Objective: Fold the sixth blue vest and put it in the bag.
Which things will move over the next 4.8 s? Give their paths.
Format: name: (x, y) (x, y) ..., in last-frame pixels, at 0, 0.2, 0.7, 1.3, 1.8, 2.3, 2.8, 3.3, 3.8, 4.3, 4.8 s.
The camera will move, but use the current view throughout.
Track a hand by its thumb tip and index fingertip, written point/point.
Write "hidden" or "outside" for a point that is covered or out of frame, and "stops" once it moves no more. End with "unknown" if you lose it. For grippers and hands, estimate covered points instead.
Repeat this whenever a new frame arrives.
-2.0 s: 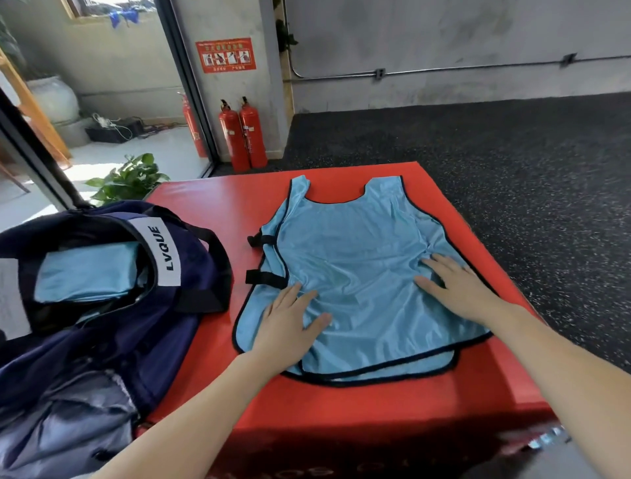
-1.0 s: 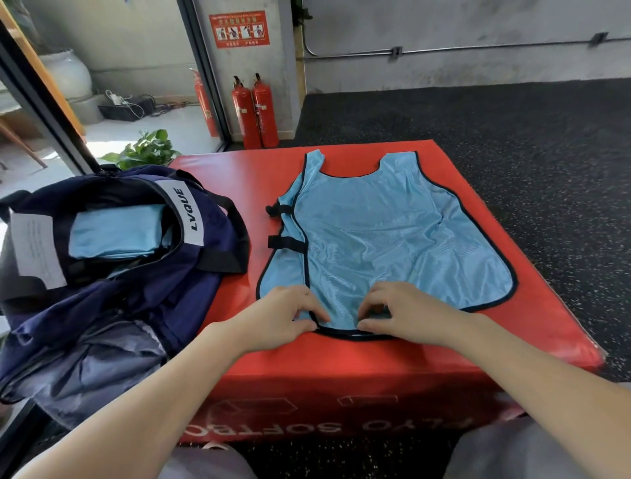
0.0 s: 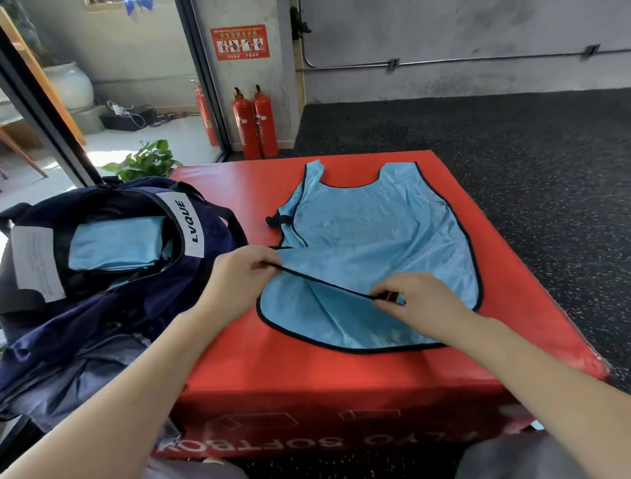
light blue vest with black trim: (370, 252) (367, 254) (368, 258) (369, 259) (370, 253) (372, 257) (372, 252) (370, 255) (370, 240) (371, 243) (397, 125)
left hand: (273, 272)/(281, 264) (255, 275)/(264, 267) (268, 306)/(266, 309) (263, 313)/(278, 313) (284, 328)/(281, 312) (279, 309)/(284, 305) (289, 300)/(293, 296) (279, 295)/(287, 288) (259, 272)/(275, 269) (236, 207)/(255, 201) unknown
right hand: (374, 303)/(368, 296) (397, 307)/(389, 298) (454, 316)/(436, 330) (441, 348)/(434, 344) (440, 336)/(438, 335) (377, 333)/(380, 330) (301, 322)/(305, 307) (305, 325)/(318, 320) (375, 304)/(377, 297) (484, 281)/(478, 274) unknown

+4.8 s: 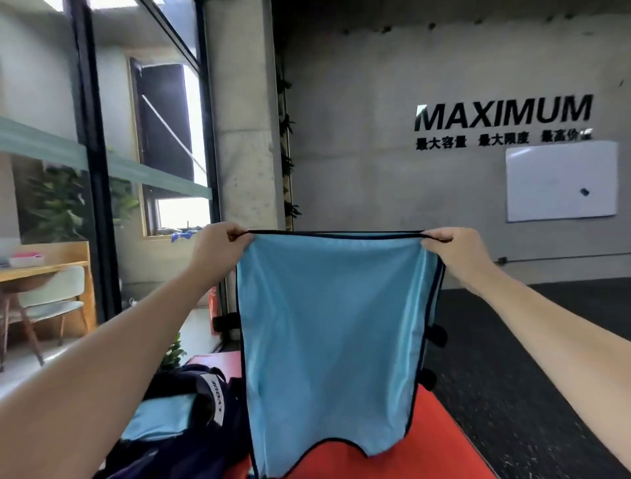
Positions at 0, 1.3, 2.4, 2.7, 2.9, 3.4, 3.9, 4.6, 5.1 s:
light blue vest with black trim: (333, 336) (334, 391) (326, 266) (327, 320) (332, 372) (353, 459) outside outside (349, 464)
left hand: (251, 233)/(250, 239) (262, 328)/(267, 318) (270, 235)/(269, 233) (260, 317)/(264, 314) (258, 377)/(258, 374) (263, 391)/(267, 390) (270, 426)/(281, 420) (275, 424)/(276, 423) (277, 394)/(276, 394)
right hand: (423, 241)/(420, 234) (403, 322)/(399, 318) (388, 236)/(389, 236) (391, 316)/(392, 313) (405, 366)/(405, 364) (424, 387)/(422, 386) (409, 423)/(405, 420) (398, 417)/(400, 414) (395, 393)/(396, 388)

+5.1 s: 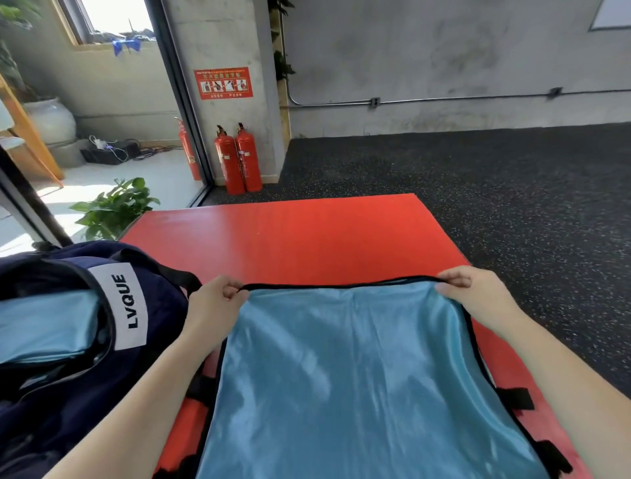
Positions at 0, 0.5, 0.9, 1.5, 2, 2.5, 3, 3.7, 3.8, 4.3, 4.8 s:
light blue vest with black trim: (355, 385) (359, 389) (359, 386) (354, 387) (359, 392) (364, 373) (373, 332) (379, 318) (379, 320) (368, 347) (348, 366)
left hand: (244, 289)/(244, 289) (248, 300)/(244, 304) (262, 305)/(257, 290) (283, 404)/(268, 347) (292, 438)/(266, 381) (288, 431)/(258, 393) (304, 323)/(287, 294) (431, 401)/(411, 381) (449, 431)/(419, 406) (340, 467)/(340, 450) outside/(277, 460)
right hand: (433, 289)/(435, 281) (443, 296)/(446, 297) (420, 299)/(426, 287) (421, 387)/(433, 338) (413, 441)/(414, 367) (403, 421)/(413, 362) (394, 371)/(406, 333) (416, 364)/(429, 355) (431, 371)/(444, 365) (464, 413)/(455, 402) outside/(436, 419)

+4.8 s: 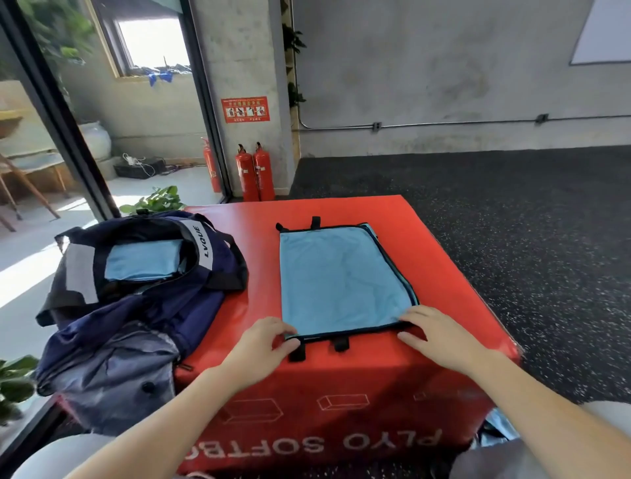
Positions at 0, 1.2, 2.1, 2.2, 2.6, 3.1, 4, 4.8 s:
light blue vest with black trim: (340, 281) (350, 302) (356, 312) (354, 308) (350, 300) (348, 302) (337, 300) (351, 305)
left hand: (297, 341)/(295, 336) (295, 360)/(289, 360) (292, 280)/(291, 284) (290, 271)/(292, 273) (291, 262)/(292, 265) (293, 260)/(290, 262) (304, 265)/(298, 260) (338, 270)/(325, 263)
right hand: (401, 332)/(397, 320) (417, 367)/(410, 356) (399, 279)/(402, 283) (394, 268)/(396, 271) (382, 260)/(377, 257) (375, 262)/(374, 263) (344, 277)/(346, 269) (378, 275)/(379, 278)

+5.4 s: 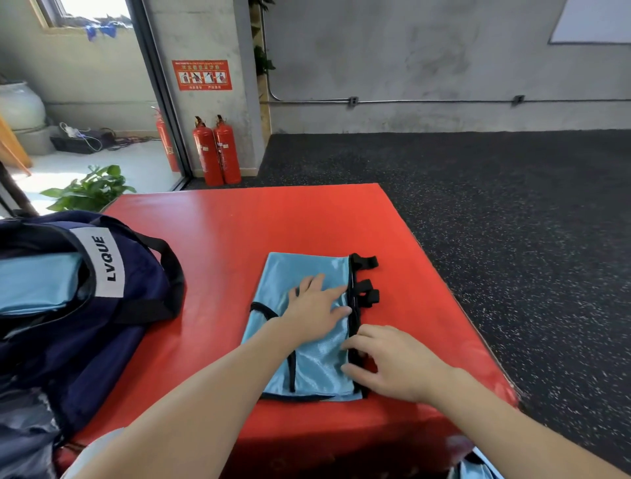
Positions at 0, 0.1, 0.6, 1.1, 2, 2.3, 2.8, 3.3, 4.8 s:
light blue vest with black trim: (308, 326) (307, 326) (305, 328) (307, 363) (311, 334) (313, 330) (313, 330) (307, 330) (325, 302)
left hand: (348, 306)/(345, 284) (345, 313)/(342, 289) (264, 380)/(265, 354) (250, 445)/(261, 436) (255, 297)/(258, 308) (268, 310)/(255, 295) (258, 315)/(266, 302) (266, 304)/(279, 298) (301, 343)/(303, 335)
right hand: (342, 365)/(339, 349) (348, 370)/(341, 348) (342, 415)/(338, 380) (366, 427)/(361, 420) (342, 292)/(347, 297) (337, 288)/(343, 294) (338, 289)/(346, 293) (322, 313)/(327, 309) (318, 340)/(326, 340)

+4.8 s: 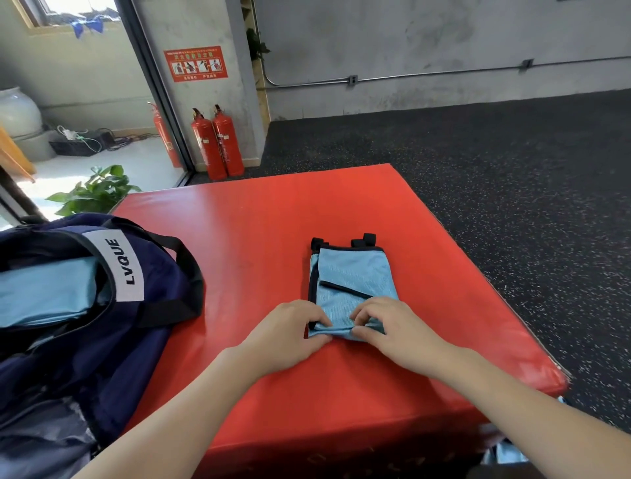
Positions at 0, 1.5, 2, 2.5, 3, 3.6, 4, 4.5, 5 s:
light blue vest with black trim: (352, 291) (347, 318) (340, 312) (343, 321) (333, 322) (271, 295) (157, 292) (7, 297) (29, 273)
left hand: (331, 336)/(331, 327) (307, 298)/(306, 292) (318, 307)/(317, 318) (337, 322)/(335, 312) (313, 315)/(323, 309) (254, 306)/(250, 274) (131, 310)/(106, 286) outside outside
right hand: (348, 331)/(357, 331) (368, 287)/(378, 293) (365, 287)/(378, 281) (350, 327)/(353, 315) (346, 323)/(334, 309) (313, 296)/(330, 283) (213, 292)/(200, 290) (49, 291)/(54, 279) (60, 272)/(73, 256)

